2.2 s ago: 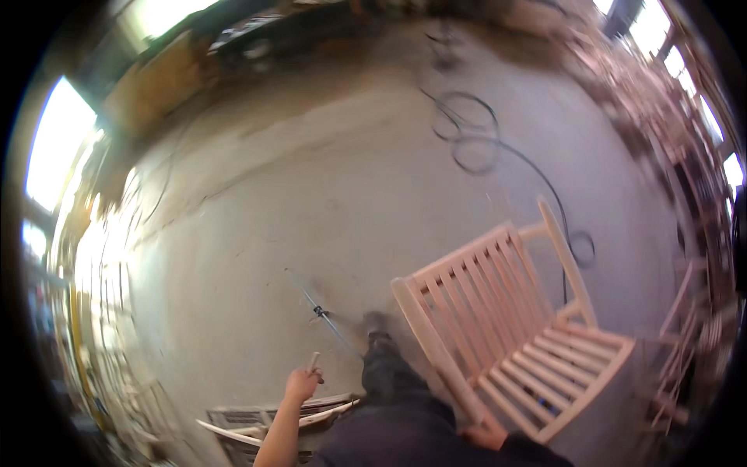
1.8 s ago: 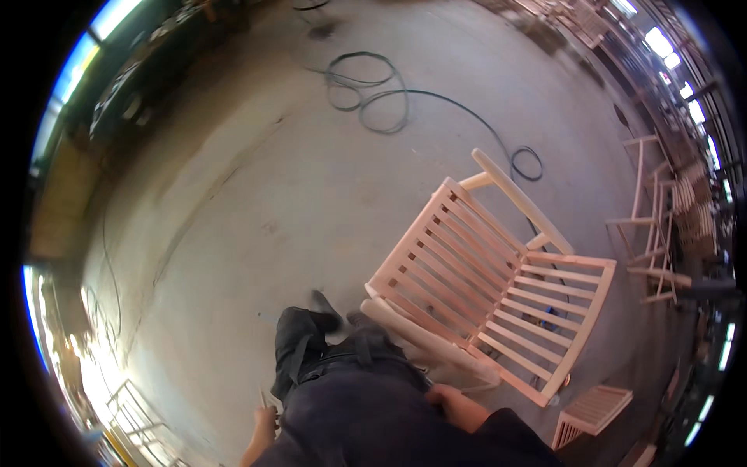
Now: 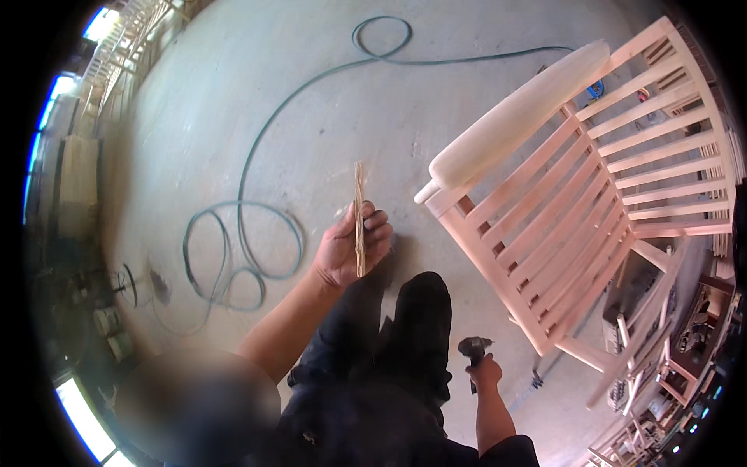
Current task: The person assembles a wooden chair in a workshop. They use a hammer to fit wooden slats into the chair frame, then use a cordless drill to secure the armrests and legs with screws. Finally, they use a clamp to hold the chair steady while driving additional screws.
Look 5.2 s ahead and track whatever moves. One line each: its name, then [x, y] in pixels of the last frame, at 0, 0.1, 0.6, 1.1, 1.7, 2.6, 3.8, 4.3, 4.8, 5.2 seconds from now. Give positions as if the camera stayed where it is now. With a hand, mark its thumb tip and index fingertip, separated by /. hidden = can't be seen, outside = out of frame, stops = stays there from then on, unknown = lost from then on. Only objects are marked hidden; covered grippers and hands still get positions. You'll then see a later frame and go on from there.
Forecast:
slatted wooden armchair: [572, 210] [572, 210] [572, 210] [553, 217] [552, 217] [547, 223] [563, 231] [564, 221] [560, 216] [565, 213]
short flat wooden stick: [360, 219] [370, 208] [428, 219] [474, 170] hidden hidden [430, 145] [478, 188] [488, 197] [488, 203]
green and black cordless drill: [474, 351] [471, 334] [462, 327] [466, 343] stops
left hand: [352, 203]/[362, 214] [362, 199]/[372, 206] [433, 226]/[435, 216] [474, 177]/[481, 154] [457, 169]/[461, 164] [459, 177]/[459, 174] [431, 104]/[412, 94] [486, 143]/[465, 149] [492, 155]/[479, 162] [492, 159]/[478, 165]
right hand: [468, 371]/[487, 359] [464, 355]/[486, 338] [459, 334]/[470, 329] [455, 240]/[472, 219] [446, 227]/[460, 211] [445, 231]/[451, 211] [451, 223]/[452, 213] [453, 223]/[457, 215] [446, 228]/[457, 213] [449, 229]/[459, 213]

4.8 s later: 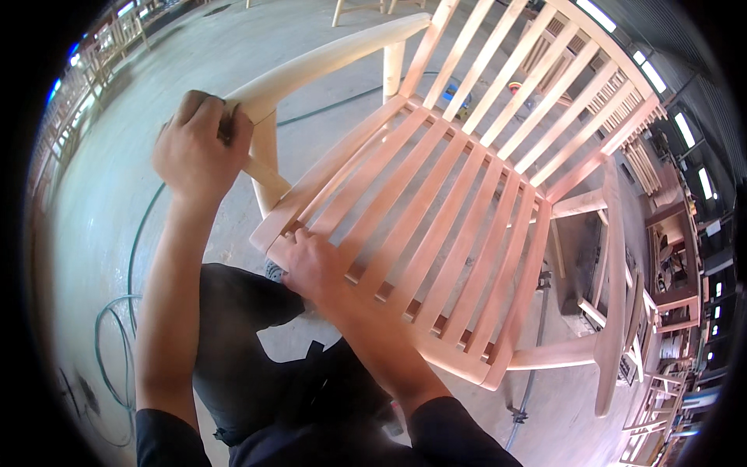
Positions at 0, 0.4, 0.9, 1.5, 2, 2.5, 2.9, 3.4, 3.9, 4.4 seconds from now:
short flat wooden stick: [259, 172] [254, 176] [253, 167] [248, 175] [231, 274] [246, 288] [245, 293] [234, 296] stops
left hand: [238, 109]/[224, 122] [233, 111]/[219, 124] [230, 108]/[216, 119] [226, 111]/[213, 120] [243, 218]/[241, 213] [275, 241]/[259, 246] [288, 241]/[271, 257] stops
right hand: [290, 270]/[296, 246] [292, 269]/[298, 245] [294, 272]/[298, 249] [299, 298]/[309, 297] [513, 377]/[525, 377] [496, 348]/[524, 358] [501, 352]/[531, 360] [503, 355]/[530, 366] [497, 353]/[519, 355] [500, 353]/[524, 356]

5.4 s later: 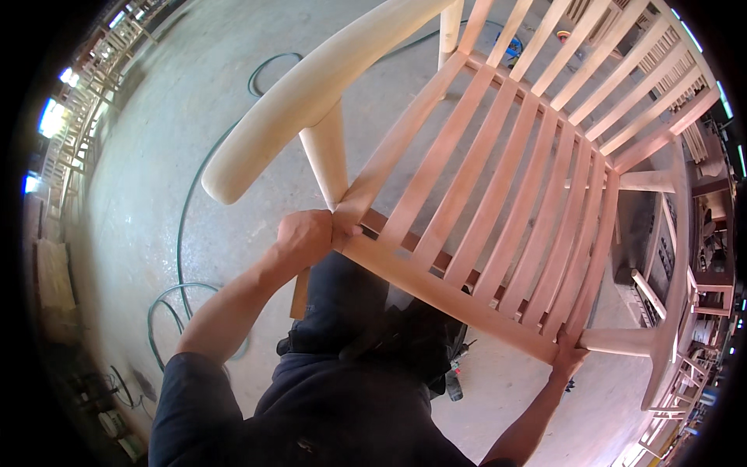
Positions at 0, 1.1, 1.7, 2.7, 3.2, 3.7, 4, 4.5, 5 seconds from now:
slatted wooden armchair: [508, 181] [510, 197] [505, 184] [506, 179] [511, 177] [502, 183] [500, 183] [491, 211] [474, 225]
short flat wooden stick: [301, 290] [326, 202] [299, 216] hidden hidden hidden hidden [357, 201] [371, 202]
left hand: [348, 230]/[326, 239] [289, 222]/[259, 196] [277, 223]/[267, 196] [364, 206]/[344, 228] [364, 209]/[346, 232] [364, 209]/[345, 234] [355, 213]/[335, 229] [308, 199]/[315, 216] [344, 191]/[340, 207]

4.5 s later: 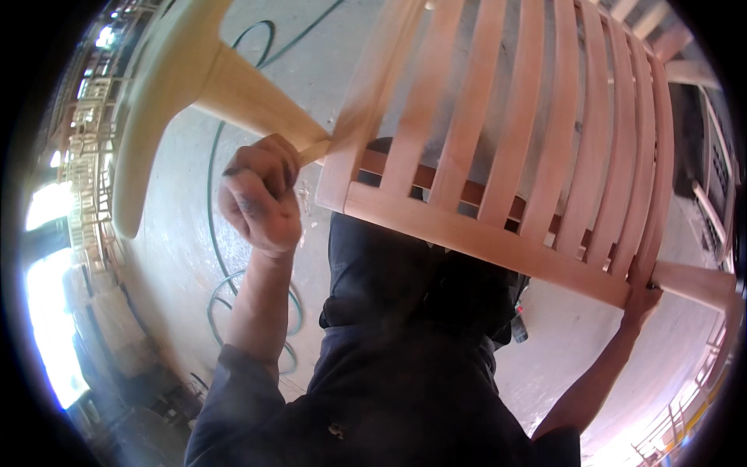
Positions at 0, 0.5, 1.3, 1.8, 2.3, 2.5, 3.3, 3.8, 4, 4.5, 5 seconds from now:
slatted wooden armchair: [525, 117] [510, 138] [538, 106] [532, 106] [547, 106] [539, 109] [560, 99] [527, 74] [537, 58] [551, 58] [551, 55]
short flat wooden stick: [308, 154] [334, 146] [308, 146] [321, 153] [314, 137] [300, 130] [328, 136] [275, 125] hidden hidden hidden
left hand: [231, 183]/[266, 192] [278, 150]/[297, 168] [286, 135]/[288, 96] [296, 149]/[294, 115] [289, 107]/[281, 104] [272, 99]/[268, 102] [313, 111]/[304, 98] [276, 157]/[222, 114] [316, 142]/[306, 68] [282, 96]/[302, 55] [291, 89]/[307, 62]
right hand: [635, 263]/[643, 263] [633, 269]/[641, 269] [634, 258]/[653, 255] [632, 268]/[645, 263] [636, 260]/[649, 260] [621, 295]/[604, 298] [594, 305]/[589, 306] [641, 262]/[662, 271] [643, 255]/[654, 258] [644, 241]/[662, 279] [641, 239]/[662, 284]

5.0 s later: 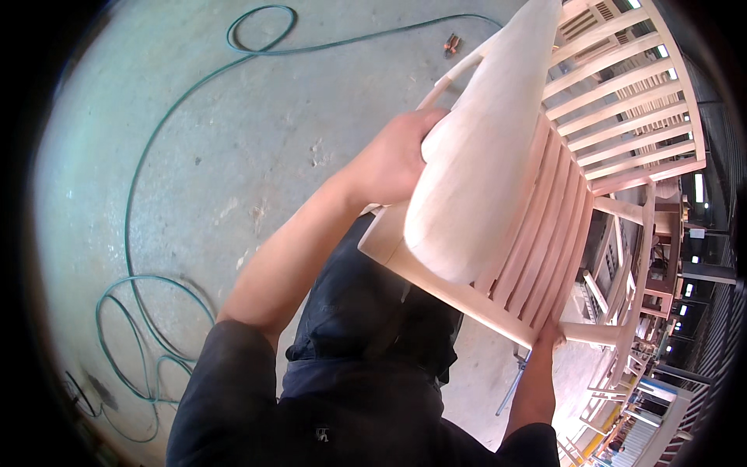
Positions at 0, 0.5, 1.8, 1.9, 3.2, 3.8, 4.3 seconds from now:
slatted wooden armchair: [543, 193] [542, 196] [499, 203] [499, 205] [511, 181] [506, 179] [517, 210]
left hand: [466, 172]/[458, 144] [470, 181]/[464, 143] [432, 158]/[429, 150] [433, 159]/[430, 151] [445, 161]/[432, 140] [441, 160]/[424, 153] [381, 113]/[358, 104]
right hand: [546, 307]/[558, 337] [549, 307]/[555, 334] [544, 311]/[554, 339] [544, 312]/[555, 341] [409, 274]/[414, 249] [405, 275]/[408, 247] [460, 346]/[465, 340]

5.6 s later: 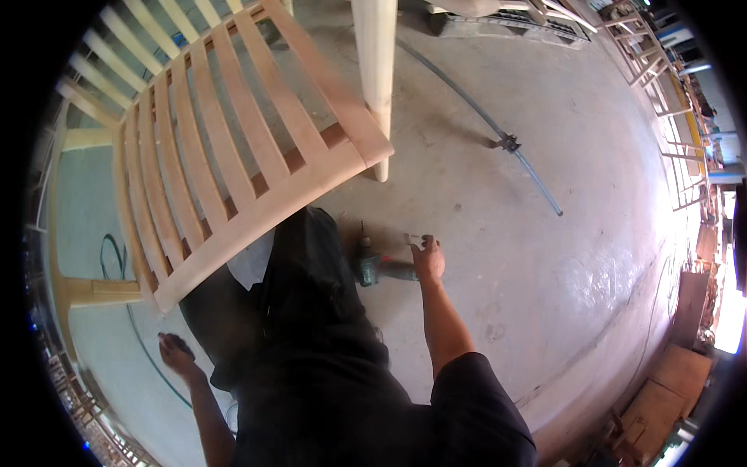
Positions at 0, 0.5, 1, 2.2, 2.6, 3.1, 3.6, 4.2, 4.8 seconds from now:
slatted wooden armchair: [210, 134] [210, 134] [210, 134] [210, 134] [210, 134] [210, 134] [210, 134] [201, 121] [192, 70]
green and black cordless drill: [377, 264] [377, 264] [377, 264] [409, 280] [371, 279] [380, 269] [358, 284] [361, 291] [371, 238]
small metal screw: hidden hidden hidden hidden hidden [196, 278] [272, 206] [277, 203] [328, 160]
left hand: [162, 333]/[176, 336] [291, 299]/[293, 301] [305, 292]/[308, 295] [234, 272]/[236, 266] [212, 274]/[214, 267] [200, 288]/[202, 268] [234, 283]/[209, 249] [221, 247]/[221, 231] [155, 185]/[149, 147]
right hand: [413, 246]/[422, 240] [398, 236]/[401, 236] [327, 284]/[326, 269] [380, 304]/[380, 276] [361, 310]/[356, 292] [368, 308]/[365, 287] [329, 301]/[321, 289] [326, 308]/[323, 296] [330, 245]/[330, 230]

